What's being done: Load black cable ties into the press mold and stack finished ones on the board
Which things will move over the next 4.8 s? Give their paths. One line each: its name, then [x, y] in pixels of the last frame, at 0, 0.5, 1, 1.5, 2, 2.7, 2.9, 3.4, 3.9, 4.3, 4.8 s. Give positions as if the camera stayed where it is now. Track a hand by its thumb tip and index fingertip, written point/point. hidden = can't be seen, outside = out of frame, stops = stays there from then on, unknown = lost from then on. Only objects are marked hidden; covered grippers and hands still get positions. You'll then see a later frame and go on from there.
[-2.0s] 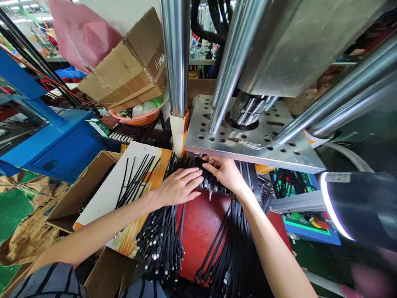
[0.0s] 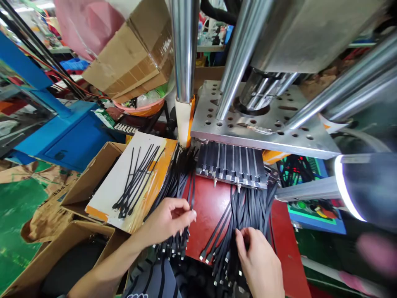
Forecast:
pair of black cable ties: hidden [226, 231] [225, 235] [223, 241] [227, 159] [223, 159] [223, 158] [226, 160] [232, 161] stops
left hand: [198, 213]/[188, 224] [228, 271]/[214, 278] [220, 250]/[220, 236] [233, 229]/[229, 235] [214, 146]/[214, 143] [218, 186]/[223, 173] [221, 188]/[225, 173] [225, 160]/[225, 150] [194, 178]/[186, 181] [179, 187]/[172, 201] [227, 238]/[220, 255]
right hand: [239, 229]/[242, 241] [222, 260]/[219, 267] [220, 244]/[222, 261] [212, 245]/[212, 257] [233, 173]/[244, 186] [223, 150]/[223, 152] [227, 153]/[226, 154] [232, 148]/[226, 142] [239, 202]/[244, 200] [243, 229]/[243, 236] [225, 262]/[223, 275]

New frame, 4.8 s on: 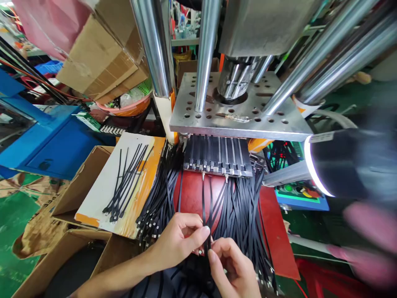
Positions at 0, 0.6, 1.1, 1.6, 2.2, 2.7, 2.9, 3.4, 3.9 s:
pair of black cable ties: [208, 217] [211, 219] [204, 228] [204, 218] [229, 155] stops
left hand: [212, 228]/[208, 245] [205, 223]/[208, 216] [215, 223]/[220, 226] [220, 203]/[214, 205] [217, 143]/[216, 140] [223, 181]/[225, 167] [225, 185]/[228, 166] [224, 162]/[226, 147] [225, 147]/[224, 142]
right hand: [213, 251]/[212, 263] [202, 234]/[203, 249] [206, 233]/[199, 229] [197, 226]/[201, 241] [226, 149]/[242, 162] [224, 146]/[226, 152] [229, 146]/[229, 150] [240, 158]/[227, 145] [235, 147]/[228, 140]

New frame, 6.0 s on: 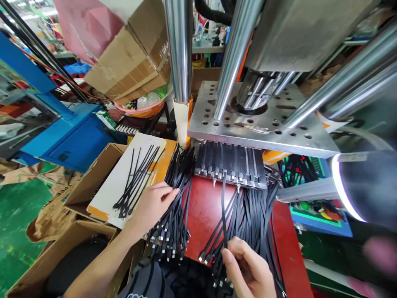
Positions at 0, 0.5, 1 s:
pair of black cable ties: [225, 228] [217, 241] [223, 235]
left hand: [180, 193]/[172, 208] [216, 266]/[199, 279] [217, 256]/[218, 240]
right hand: [222, 250]/[226, 267] [217, 257]/[211, 263] [221, 237]/[220, 253]

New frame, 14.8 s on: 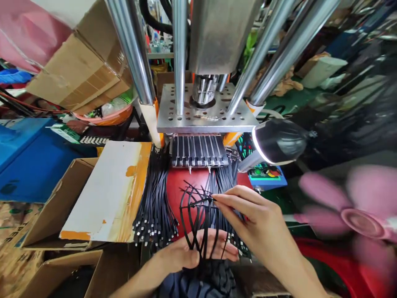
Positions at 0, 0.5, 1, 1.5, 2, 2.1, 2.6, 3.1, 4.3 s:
bunch of molded black cable ties: [202, 228] [210, 226] [208, 237] [189, 266] [118, 188] [120, 186] stops
black plastic sprue: [202, 199] [212, 208] [384, 223] hidden hidden hidden hidden hidden hidden
pair of black cable ties: hidden hidden hidden hidden hidden hidden [157, 232] [181, 212] [191, 211]
left hand: [201, 259]/[232, 238] [237, 260]/[231, 259] [223, 258]/[211, 279] outside [103, 209]/[112, 198] [106, 206]/[110, 197] [155, 228]/[162, 218] [176, 220]/[184, 226] [191, 214]/[195, 228]
right hand: [219, 200]/[211, 201] [226, 207]/[219, 207] [394, 226]/[377, 223] [208, 261]/[183, 247] [108, 176]/[120, 179] [121, 170]/[129, 174] [173, 221]/[177, 229] [191, 214]/[196, 220] [193, 262]/[202, 270]

